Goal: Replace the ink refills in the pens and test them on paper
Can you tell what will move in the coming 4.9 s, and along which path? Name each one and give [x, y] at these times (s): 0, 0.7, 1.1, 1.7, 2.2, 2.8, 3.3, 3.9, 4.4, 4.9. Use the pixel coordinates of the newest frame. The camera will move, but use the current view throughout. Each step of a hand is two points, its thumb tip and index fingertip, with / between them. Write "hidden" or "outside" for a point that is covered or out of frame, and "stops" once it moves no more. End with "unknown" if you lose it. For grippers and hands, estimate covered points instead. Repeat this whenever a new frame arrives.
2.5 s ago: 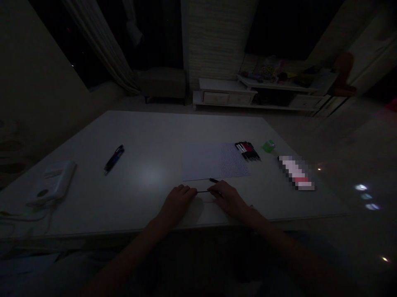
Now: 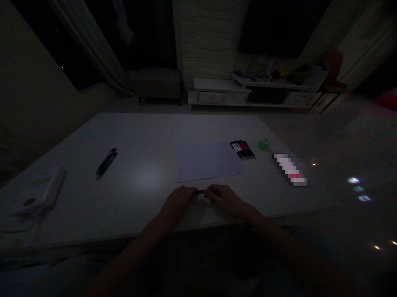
dark green click pen: [198, 192] [199, 193] [200, 195] [200, 195] [224, 170] [252, 163] [248, 162] [234, 164] [233, 167] [239, 155]
black grip section of the green pen: [205, 192] [205, 193] [206, 195] [206, 195] [220, 186] [241, 175] [239, 174] [223, 168] [223, 171] hidden
left hand: [195, 197]/[198, 193] [196, 198]/[199, 193] [198, 199]/[200, 194] [197, 199]/[200, 194] [190, 188]/[194, 176] [182, 194]/[191, 183] stops
right hand: [205, 192]/[208, 201] [206, 191]/[211, 202] [207, 191]/[212, 202] [206, 193]/[210, 205] [219, 180]/[219, 178] [263, 150]/[258, 165] [248, 149]/[247, 162] [222, 164]/[220, 168] [222, 169]/[221, 173] [230, 160]/[233, 151]

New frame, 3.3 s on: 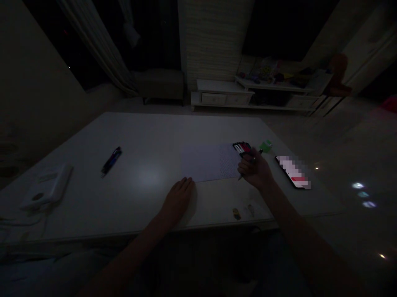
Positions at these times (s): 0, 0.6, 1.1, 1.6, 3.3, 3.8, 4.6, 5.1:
dark green click pen: [251, 163] [236, 165] [236, 168] [242, 156] hidden hidden hidden hidden
black grip section of the green pen: [242, 175] [226, 169] [226, 172] hidden hidden hidden hidden hidden
blue click pen: [113, 162] [113, 162] [113, 162] [113, 162] [159, 153] [200, 177] [196, 186] [196, 186]
black grip section of the blue pen: hidden hidden hidden hidden [153, 170] [212, 182] [208, 184] [206, 185]
left hand: [185, 194]/[194, 184] [185, 194]/[194, 184] [186, 194]/[194, 184] [185, 194]/[193, 184] [160, 170]/[161, 169] [195, 186]/[197, 173] [194, 190]/[195, 189] [192, 192]/[194, 191]
right hand: [251, 150]/[250, 163] [224, 165]/[222, 169] [225, 170]/[224, 174] [233, 161]/[235, 152] [233, 155]/[229, 157] [208, 183]/[208, 183] [207, 182]/[209, 190] [204, 184]/[203, 190]

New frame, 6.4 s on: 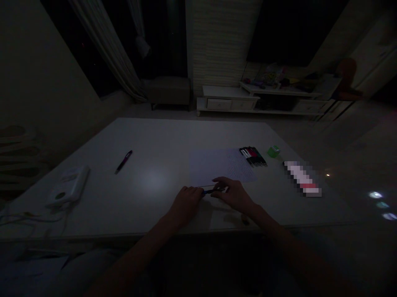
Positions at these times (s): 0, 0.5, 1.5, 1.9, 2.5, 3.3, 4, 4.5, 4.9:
blue click pen: [204, 192] [201, 189] hidden hidden hidden hidden hidden [190, 199] [190, 199]
thin ink refill: hidden [206, 187] [206, 192] [202, 193] [214, 203] [215, 197] [216, 196] stops
left hand: [202, 196]/[203, 196] [195, 196]/[207, 186] [200, 196]/[201, 196] [192, 198]/[194, 198] [203, 205]/[204, 203] [202, 201]/[204, 198] [197, 201]/[199, 195] [178, 203]/[181, 191] [177, 218]/[175, 205]
right hand: [214, 191]/[214, 188] [218, 188]/[217, 187] [211, 195]/[211, 194] [224, 197]/[221, 194] [223, 207]/[223, 208] [227, 199]/[226, 198] [229, 200]/[227, 193] [232, 203]/[233, 193] [237, 212]/[236, 200]

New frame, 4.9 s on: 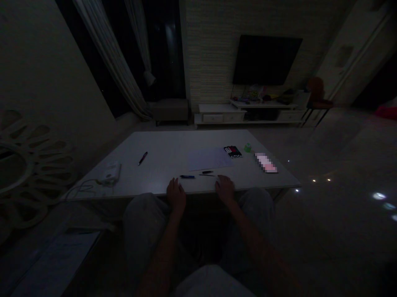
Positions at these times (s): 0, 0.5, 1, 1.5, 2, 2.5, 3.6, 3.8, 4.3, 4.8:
thin ink refill: [208, 175] [208, 175] [208, 175] [207, 176] [207, 175] [203, 175] stops
left hand: [180, 186]/[178, 179] [179, 188]/[177, 180] [180, 189]/[178, 182] [188, 179]/[188, 172] [190, 176]/[191, 174] [193, 176]/[194, 175] [194, 174]/[195, 175] [195, 176]/[197, 177] stops
right hand: [218, 183]/[218, 176] [219, 184]/[218, 178] [216, 179]/[217, 174] [212, 176]/[213, 176] [214, 174]/[213, 175] [210, 175]/[209, 176] [207, 175]/[207, 173] [206, 173]/[206, 174] [206, 172]/[203, 171] [202, 174]/[199, 172]

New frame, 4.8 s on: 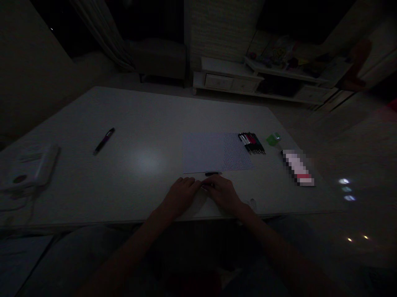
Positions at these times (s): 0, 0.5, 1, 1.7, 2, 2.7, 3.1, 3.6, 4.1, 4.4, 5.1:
blue click pen: hidden hidden hidden hidden hidden hidden hidden hidden [203, 180] [202, 179] [240, 155]
black grip section of the blue pen: [213, 174] [218, 173] [217, 177] [206, 184] [205, 184] [205, 186] [206, 185] [205, 186] [215, 180] [215, 178] [230, 167]
left hand: [195, 189]/[199, 188] [193, 186]/[197, 184] [193, 186]/[197, 183] [199, 189]/[199, 187] [198, 190]/[200, 187] [198, 190]/[199, 188] [198, 189]/[199, 188] [198, 190]/[199, 188] [195, 185]/[198, 180] stops
right hand: [207, 186]/[202, 182] [220, 176]/[219, 173] [221, 178]/[220, 177] [207, 181]/[206, 189] [206, 184]/[207, 192] [207, 184]/[210, 192] [208, 184]/[210, 192] [206, 186]/[209, 192] [218, 172]/[226, 189] [216, 175]/[222, 189] [232, 158]/[230, 158]

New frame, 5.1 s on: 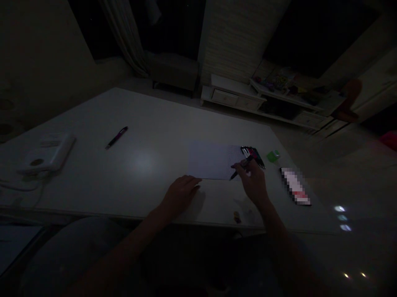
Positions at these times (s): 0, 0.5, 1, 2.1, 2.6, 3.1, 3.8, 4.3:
blue click pen: [244, 165] [250, 170] [247, 170] [227, 172] [227, 172] [258, 162] [260, 158] [260, 158]
black grip section of the blue pen: [234, 175] [238, 180] [235, 181] [214, 175] [214, 176] hidden hidden hidden
right hand: [237, 166]/[235, 167] [263, 158]/[258, 174] [256, 158]/[253, 171] [214, 173]/[211, 177] [213, 173]/[212, 178] [253, 166]/[257, 154] [266, 163]/[265, 160] [267, 165]/[266, 161]

